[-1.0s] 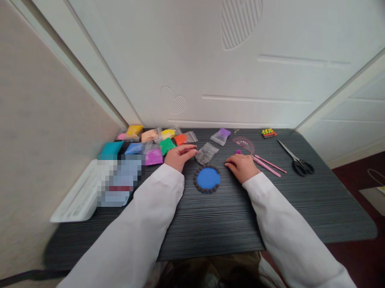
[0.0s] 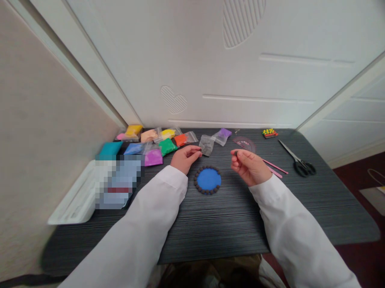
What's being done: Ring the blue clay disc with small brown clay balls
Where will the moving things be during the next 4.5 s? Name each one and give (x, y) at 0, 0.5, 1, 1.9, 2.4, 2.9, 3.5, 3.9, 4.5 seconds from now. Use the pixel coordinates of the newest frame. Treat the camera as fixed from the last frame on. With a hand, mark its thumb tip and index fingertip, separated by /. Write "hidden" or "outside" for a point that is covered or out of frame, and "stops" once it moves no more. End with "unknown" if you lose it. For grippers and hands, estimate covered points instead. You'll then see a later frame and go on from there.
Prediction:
small brown clay ball: (234, 153) (236, 155) (232, 158) (227, 162) stops
small brown clay ball: (200, 150) (200, 150) (199, 150) hidden hidden hidden (205, 156) (205, 160) hidden
left hand: (202, 153)/(201, 149) (202, 153)/(200, 150) (201, 153)/(200, 150) (194, 149)/(194, 145) (194, 148)/(193, 151) (196, 151)/(197, 151) (204, 161)/(201, 157) (206, 163)/(202, 155) (190, 147)/(191, 147)
right hand: (238, 153)/(233, 152) (238, 152)/(236, 146) (253, 143)/(247, 157) (230, 161)/(228, 153) (242, 160)/(238, 155) (241, 171)/(240, 171) (209, 161)/(206, 158) (207, 164)/(208, 160) (235, 145)/(229, 161)

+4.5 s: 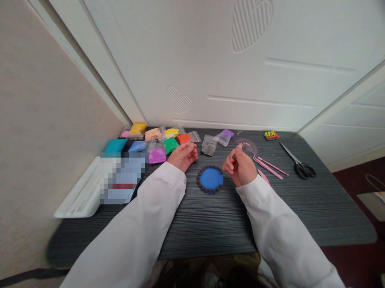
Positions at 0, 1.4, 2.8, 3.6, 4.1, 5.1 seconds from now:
small brown clay ball: (229, 165) (229, 165) (231, 163) (233, 156) (236, 158) (236, 154)
small brown clay ball: hidden (241, 156) (234, 174) stops
left hand: (194, 146)/(195, 146) (191, 144)/(195, 145) (192, 144)/(196, 145) (192, 144)/(195, 145) (192, 145)/(195, 145) (185, 140)/(191, 143)
right hand: (239, 145)/(233, 160) (242, 156)/(239, 163) (233, 164)/(231, 161) (237, 157)/(234, 154) (235, 160)/(238, 162) (238, 158)/(236, 151)

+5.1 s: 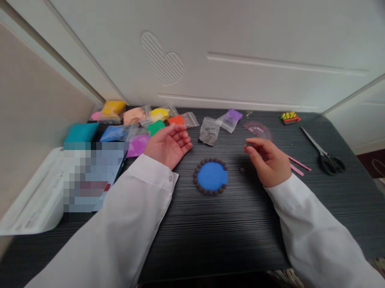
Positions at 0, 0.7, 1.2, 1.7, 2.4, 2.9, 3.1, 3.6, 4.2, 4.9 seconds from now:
right hand: (250, 150)/(247, 141) (251, 149)/(251, 140) (254, 148)/(247, 140) (246, 151)/(248, 145) (253, 148)/(247, 141) (251, 150)/(246, 139) (248, 151)/(248, 148) (250, 150)/(245, 142) (244, 153)/(247, 149) (248, 150)/(242, 141)

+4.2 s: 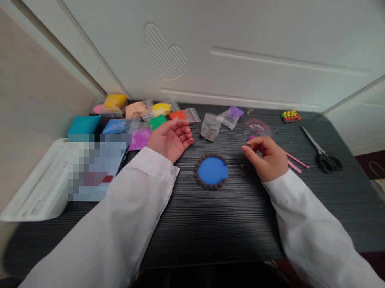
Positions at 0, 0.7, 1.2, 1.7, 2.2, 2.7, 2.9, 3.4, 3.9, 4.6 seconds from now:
small brown clay ball: (246, 145) (246, 140) (244, 143) (246, 146) (248, 143) (251, 142) (247, 141) (248, 145) (245, 141) (209, 98)
left hand: (178, 119)/(186, 123) (177, 120)/(187, 123) (178, 121)/(187, 123) (178, 121)/(187, 123) (180, 121)/(187, 123) (206, 143)/(213, 135) (207, 143)/(212, 138) (202, 138)/(208, 141) (186, 122)/(195, 121) outside
right hand: (244, 149)/(247, 145) (248, 146)/(243, 137) (245, 150)/(243, 142) (244, 149)/(247, 150) (246, 148)/(246, 149) (249, 146)/(246, 148) (248, 146)/(246, 140) (246, 149)/(247, 153) (247, 144)/(246, 143) unknown

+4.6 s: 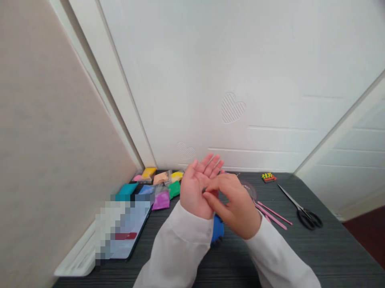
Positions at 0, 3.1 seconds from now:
left hand: (198, 159)/(213, 154) (256, 188)/(263, 175)
right hand: (208, 196)/(207, 195) (272, 191)/(236, 171)

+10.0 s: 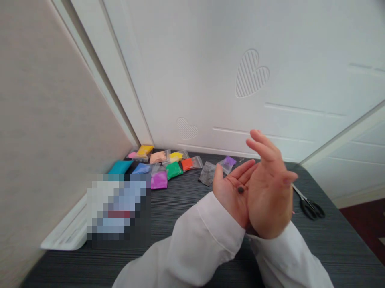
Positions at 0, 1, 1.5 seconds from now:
small brown clay ball: hidden (235, 173) (234, 200)
right hand: (288, 172)/(247, 141) (241, 183)/(234, 174) (236, 205)/(233, 199)

